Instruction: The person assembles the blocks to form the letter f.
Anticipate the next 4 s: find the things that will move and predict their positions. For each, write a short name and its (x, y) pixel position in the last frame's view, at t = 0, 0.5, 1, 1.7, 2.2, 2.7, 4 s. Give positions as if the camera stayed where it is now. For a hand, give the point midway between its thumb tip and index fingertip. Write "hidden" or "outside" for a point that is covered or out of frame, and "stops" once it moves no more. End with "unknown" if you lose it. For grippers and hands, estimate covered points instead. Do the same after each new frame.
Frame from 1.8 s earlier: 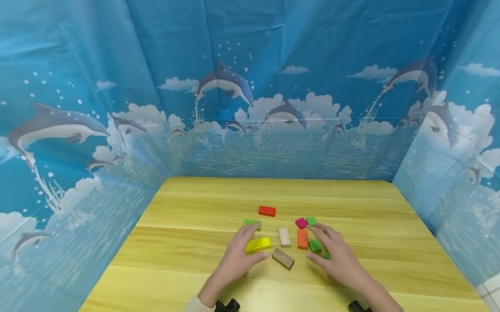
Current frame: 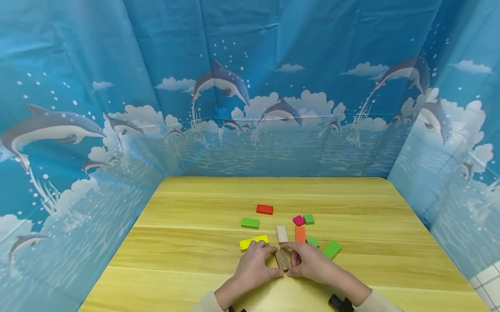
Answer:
left hand: (288, 262) (290, 266) (289, 266) (266, 237) (264, 242) (264, 242) (270, 232)

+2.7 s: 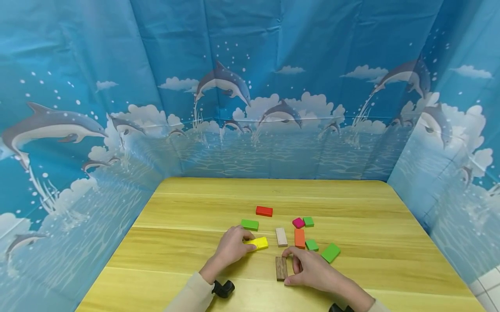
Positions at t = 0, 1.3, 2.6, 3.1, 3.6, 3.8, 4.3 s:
long yellow block: (257, 244) (259, 242) (272, 241) (278, 243) stops
left hand: (263, 244) (270, 233) (280, 233) (285, 238) (287, 241) stops
right hand: (290, 269) (290, 270) (291, 270) (292, 270) (291, 271) (292, 271) (296, 256)

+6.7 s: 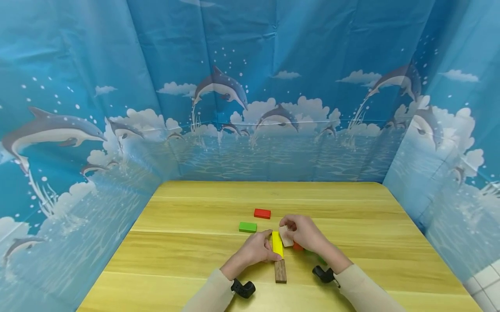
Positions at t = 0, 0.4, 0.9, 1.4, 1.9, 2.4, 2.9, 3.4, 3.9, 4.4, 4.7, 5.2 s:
pale beige block: (286, 237) (284, 226) (279, 221) (276, 223) stops
green rectangular block: (248, 227) (248, 227) (248, 227) (248, 227) (248, 227) (248, 227) (248, 227) (250, 227) (250, 226) (251, 227) (253, 225) (259, 223)
left hand: (284, 243) (283, 241) (284, 247) (283, 249) (284, 247) (284, 246) (271, 229) (261, 225) (262, 227) (263, 227) (265, 225) (271, 223)
right hand: (290, 230) (289, 220) (285, 214) (282, 220) stops

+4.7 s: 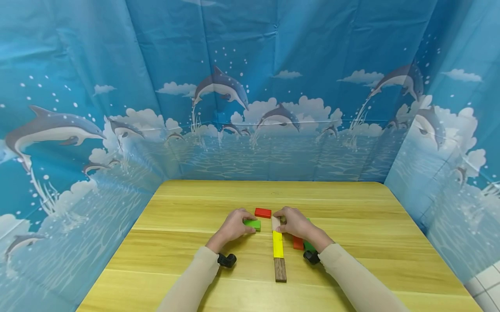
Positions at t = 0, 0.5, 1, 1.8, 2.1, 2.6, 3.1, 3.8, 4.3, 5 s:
green rectangular block: (253, 224) (259, 222) (263, 221) stops
orange block: (298, 244) (298, 244) (298, 244) (298, 244) (298, 244) (298, 244) (298, 244) (298, 242) (297, 242) (292, 223)
left hand: (265, 225) (271, 223) (275, 223) (277, 221) (276, 221) (274, 220) (284, 233) unknown
right hand: (282, 223) (282, 223) (282, 223) (282, 223) (282, 223) (282, 220) (293, 225) (302, 246) (304, 244) (297, 225)

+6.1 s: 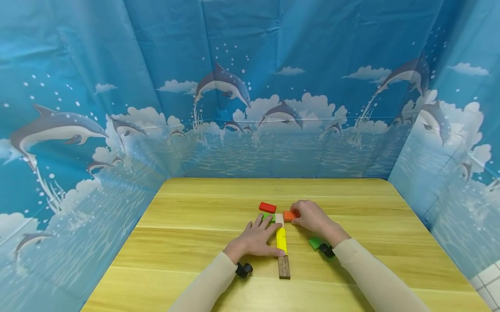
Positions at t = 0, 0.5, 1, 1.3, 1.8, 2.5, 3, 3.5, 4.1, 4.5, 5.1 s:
right hand: (298, 218) (298, 219) (297, 218) (297, 212) (291, 203) (278, 202) (277, 207) (277, 208) (275, 199) (278, 199) (283, 201)

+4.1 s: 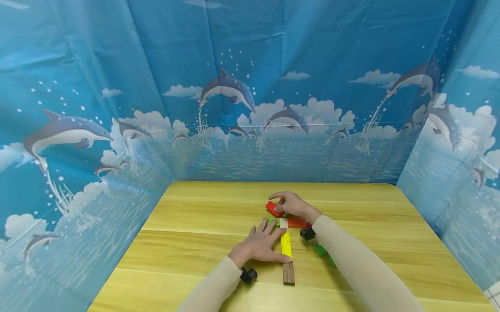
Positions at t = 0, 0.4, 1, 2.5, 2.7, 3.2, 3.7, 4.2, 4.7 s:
right hand: (279, 204) (283, 203) (288, 206) (290, 212) (290, 212) (294, 206) (303, 213) (321, 222) (335, 246)

